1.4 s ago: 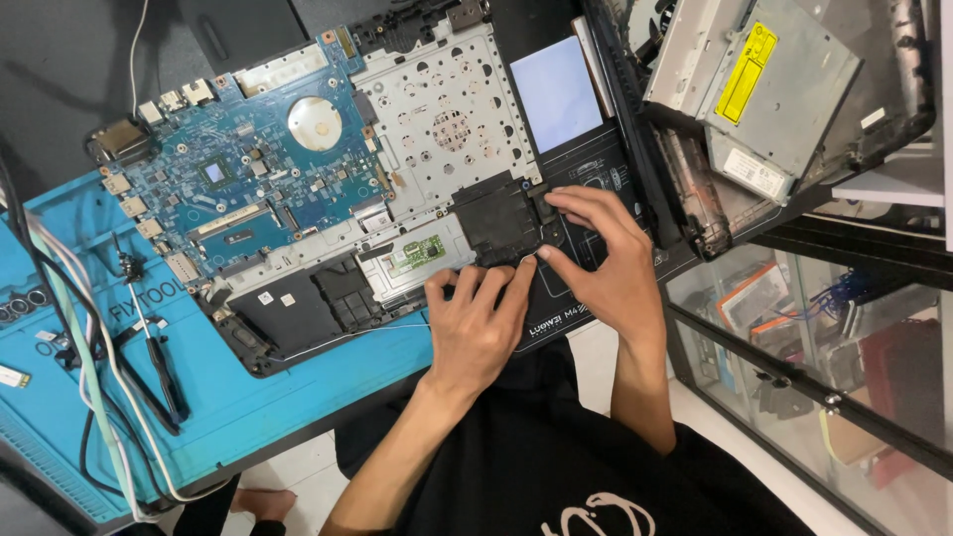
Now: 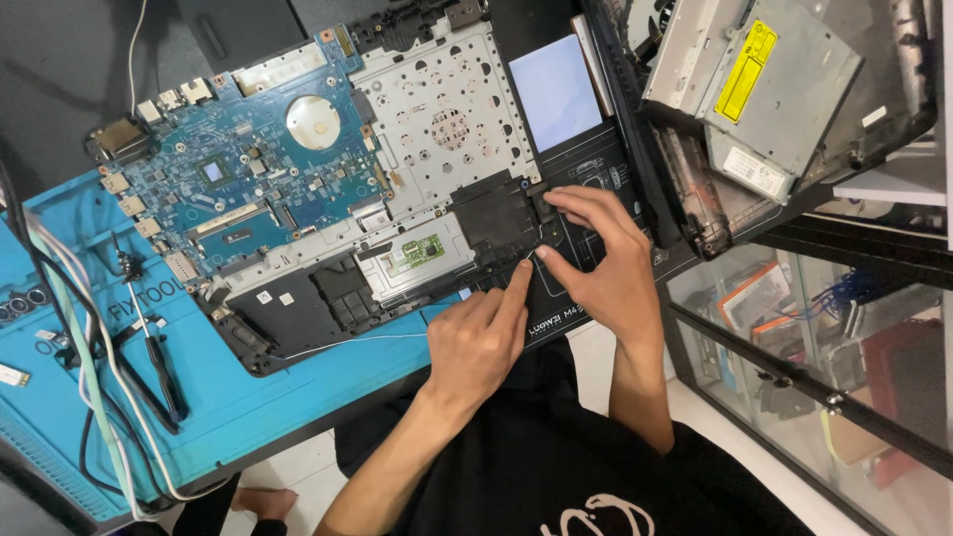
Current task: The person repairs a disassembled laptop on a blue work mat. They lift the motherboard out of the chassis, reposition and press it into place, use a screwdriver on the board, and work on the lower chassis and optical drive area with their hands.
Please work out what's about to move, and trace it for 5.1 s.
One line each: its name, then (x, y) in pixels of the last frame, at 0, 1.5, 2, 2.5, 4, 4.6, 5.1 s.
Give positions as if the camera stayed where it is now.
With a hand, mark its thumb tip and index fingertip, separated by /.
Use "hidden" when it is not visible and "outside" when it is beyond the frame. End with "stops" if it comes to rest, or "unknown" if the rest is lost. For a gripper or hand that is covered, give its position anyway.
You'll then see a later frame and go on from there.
thin white speaker wire: (417, 335) (408, 343) (398, 346) (393, 344) (393, 342) (380, 347) (378, 344)
left hand: (518, 304)/(526, 258) (506, 305)/(513, 271) (491, 298)/(495, 269) (485, 294)/(491, 268) (487, 306)/(490, 279) (478, 289)/(471, 276) (478, 280)/(468, 287)
right hand: (541, 250)/(549, 195) (548, 233)/(551, 193) (528, 255)/(546, 191) (525, 256)/(547, 191) (514, 261)/(542, 189) (504, 266)/(542, 189) (500, 263)/(541, 188)

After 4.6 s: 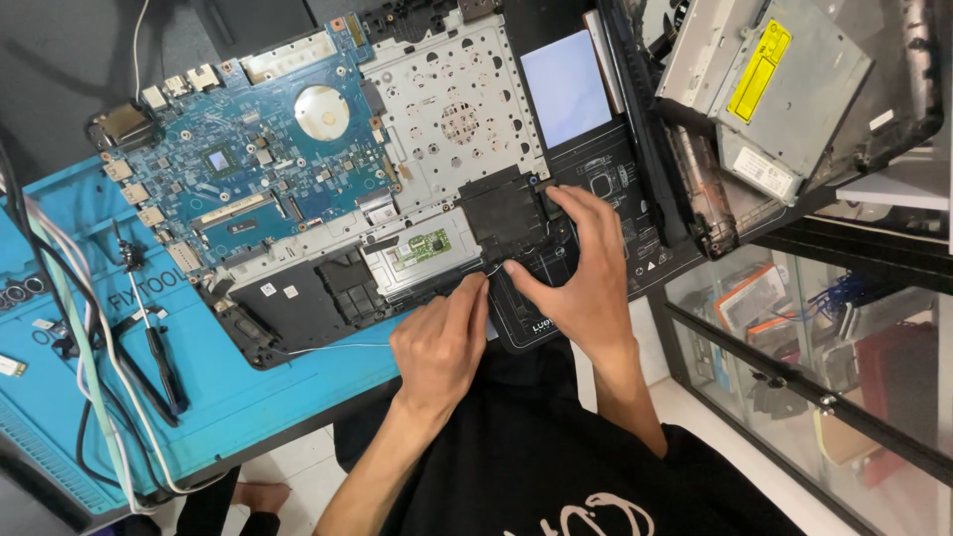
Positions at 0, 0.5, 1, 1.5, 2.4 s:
left hand: (485, 288)/(478, 275) (485, 279)/(475, 287) (487, 292)/(487, 272) (478, 309)/(480, 286) (465, 305)/(464, 291)

